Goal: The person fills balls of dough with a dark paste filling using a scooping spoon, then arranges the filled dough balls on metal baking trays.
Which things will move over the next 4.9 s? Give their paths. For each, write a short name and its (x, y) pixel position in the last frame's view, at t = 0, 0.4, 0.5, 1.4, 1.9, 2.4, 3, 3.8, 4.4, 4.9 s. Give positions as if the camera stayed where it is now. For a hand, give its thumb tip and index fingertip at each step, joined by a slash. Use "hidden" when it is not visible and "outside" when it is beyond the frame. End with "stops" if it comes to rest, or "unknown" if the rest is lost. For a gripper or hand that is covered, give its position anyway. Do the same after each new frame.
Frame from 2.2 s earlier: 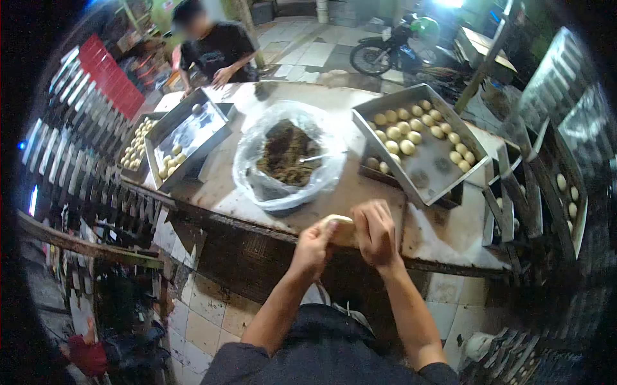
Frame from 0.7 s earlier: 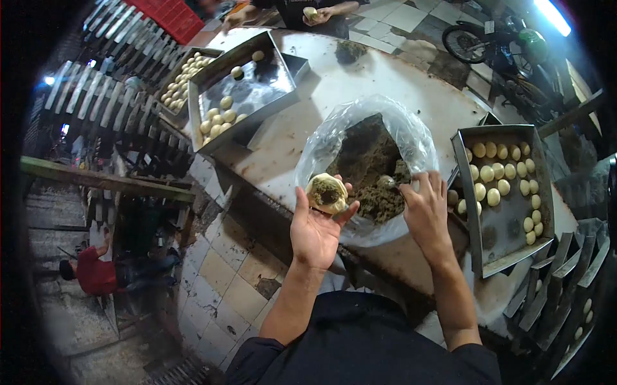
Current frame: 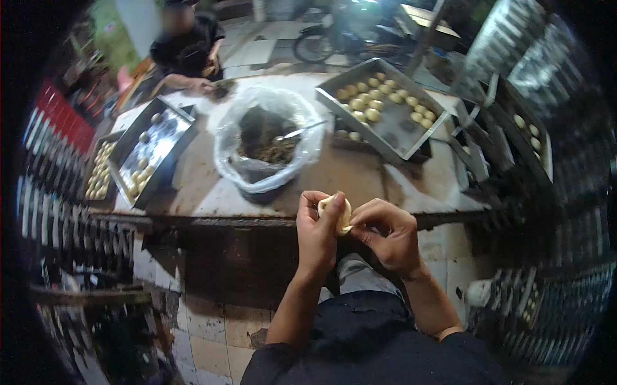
metal spoon: (299, 132) hidden hidden hidden hidden hidden hidden hidden (267, 122) (280, 133)
pale dough ball: (335, 214) (476, 249) (494, 251) (505, 130) (501, 100) (506, 105) stops
pale dough ball: (416, 116) (416, 116) (416, 116) (416, 116) (416, 116) (423, 113) (333, 192) (210, 159) (246, 149) (267, 212)
left hand: (335, 198)/(330, 185) (475, 241)/(479, 230) (495, 253)/(499, 237) (532, 176)/(533, 164) (455, 117)/(455, 110) (424, 107)/(420, 112) (326, 183)/(337, 186) (211, 160)/(222, 160) (228, 154)/(239, 141) (272, 216)/(267, 201)
right hand: (352, 231)/(354, 215) (476, 253)/(481, 244) (492, 251)/(497, 242) (530, 178)/(519, 170) (503, 110)/(503, 98) (546, 176)/(545, 167) (352, 158)/(351, 154) (279, 131)/(274, 136) (295, 131)/(293, 130) (288, 219)/(266, 198)

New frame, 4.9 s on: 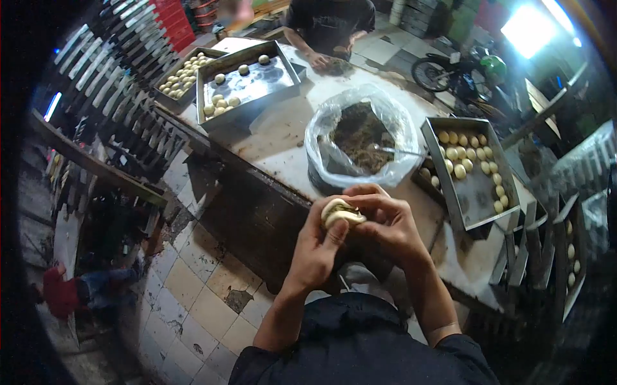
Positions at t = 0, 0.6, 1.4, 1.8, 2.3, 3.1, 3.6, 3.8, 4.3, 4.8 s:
metal spoon: (395, 150) hidden hidden hidden hidden (377, 147) (359, 144) (366, 146) (366, 139) (365, 130)
pale dough ball: (341, 214) (452, 318) (545, 276) (567, 260) (569, 227) stops
pale dough ball: (468, 165) (468, 165) (468, 165) (468, 165) (465, 161) (309, 158) (256, 131) (258, 141) (256, 141) (342, 142)
left hand: (344, 219)/(344, 201) (464, 326)/(471, 317) (538, 328)/(536, 324) (579, 246)/(583, 225) (475, 169)/(470, 163) (310, 161)/(309, 144) (254, 127)/(259, 128) (258, 137)/(262, 137) (257, 140)/(260, 136) (344, 141)/(349, 141)
right hand: (357, 232)/(348, 200) (459, 343)/(463, 338) (540, 326)/(549, 311) (574, 249)/(578, 241) (563, 275)/(562, 273) (392, 148)/(402, 142) (370, 140)/(368, 134) (387, 153)/(380, 141) (355, 129)/(352, 125) (371, 128)/(370, 128)

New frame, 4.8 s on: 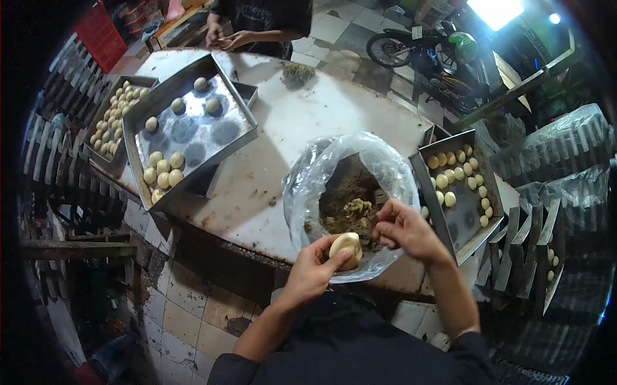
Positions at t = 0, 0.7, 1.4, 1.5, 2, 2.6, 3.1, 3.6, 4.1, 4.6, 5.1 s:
metal spoon: (366, 218) (402, 226) (402, 226) (402, 226) (402, 226) (402, 226) (402, 226) (402, 226) (402, 226) (402, 226) (396, 234)
pale dough ball: (345, 250) (360, 292) outside outside (489, 369) (537, 293) (555, 240) stops
pale dough ball: (484, 221) (484, 221) (484, 221) (484, 221) (484, 221) (484, 221) (484, 221) (484, 216) (489, 302) (364, 316) (246, 249)
left hand: (349, 251)/(350, 241) (344, 293)/(354, 272) outside outside/(440, 384) (492, 364)/(491, 362) (524, 340)/(527, 337) (514, 249)/(516, 242) (489, 219)/(484, 213) (490, 305)/(488, 297) (357, 313)/(364, 309) (248, 260)/(246, 241)
right hand: (378, 226)/(375, 222) (392, 287)/(384, 266) outside/(429, 381) outside/(439, 380) (490, 370)/(492, 368) (526, 341)/(524, 333) (555, 242)/(556, 238) (554, 316)/(555, 311) (511, 334)/(509, 326) (429, 252)/(434, 241) (346, 203)/(343, 199)

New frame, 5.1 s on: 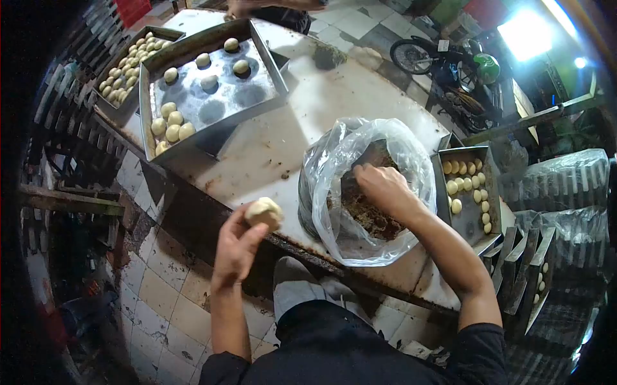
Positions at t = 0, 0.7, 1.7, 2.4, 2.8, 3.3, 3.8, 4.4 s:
metal spoon: (407, 222) (389, 225) (412, 202) stops
pale dough ball: (263, 214) (381, 219) (400, 378) (473, 362) (519, 315) (556, 256) (547, 248) (547, 248)
left hand: (263, 226)/(263, 205) (359, 220)/(375, 205) outside/(405, 380) (481, 361)/(474, 361) (510, 350)/(513, 344) (536, 274)/(538, 264) (504, 305)/(506, 302) (404, 329)/(397, 321)
right hand: (369, 186)/(366, 181) (413, 233)/(417, 231) outside/(412, 378) (476, 367)/(479, 364) (515, 348)/(517, 339) (556, 261)/(562, 252) (541, 323)/(547, 316) (461, 330)/(462, 327)

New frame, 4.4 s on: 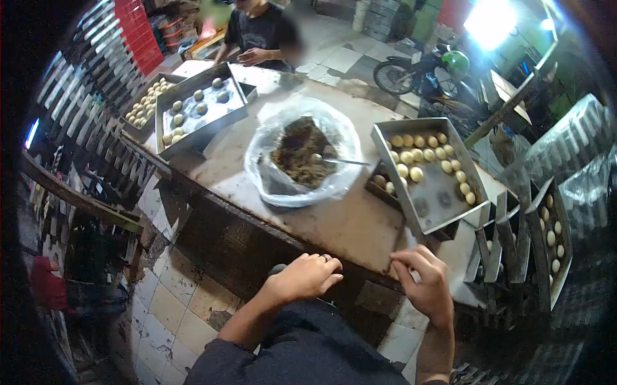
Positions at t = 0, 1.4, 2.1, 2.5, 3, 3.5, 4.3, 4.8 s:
left hand: (339, 278)/(334, 271) (452, 330)/(449, 331) (490, 302)/(485, 304) (502, 302)/(495, 307) (436, 247)/(437, 236) (377, 320)/(386, 313) outside outside
right hand: (399, 263)/(397, 258) (447, 338)/(459, 332) (554, 278)/(555, 276) (557, 270)/(560, 261) (454, 364)/(456, 362) outside outside outside

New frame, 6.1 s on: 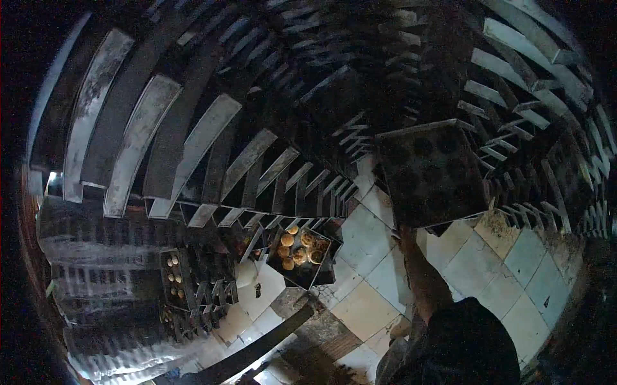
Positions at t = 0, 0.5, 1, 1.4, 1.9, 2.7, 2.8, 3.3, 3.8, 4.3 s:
metal baking tray with dark round marks: (431, 175) (360, 335) outside outside outside outside outside outside stops
left hand: (325, 353)/(316, 350) outside outside outside outside outside outside outside outside outside
right hand: (394, 225)/(395, 224) (411, 321)/(410, 319) outside outside outside outside outside outside outside outside

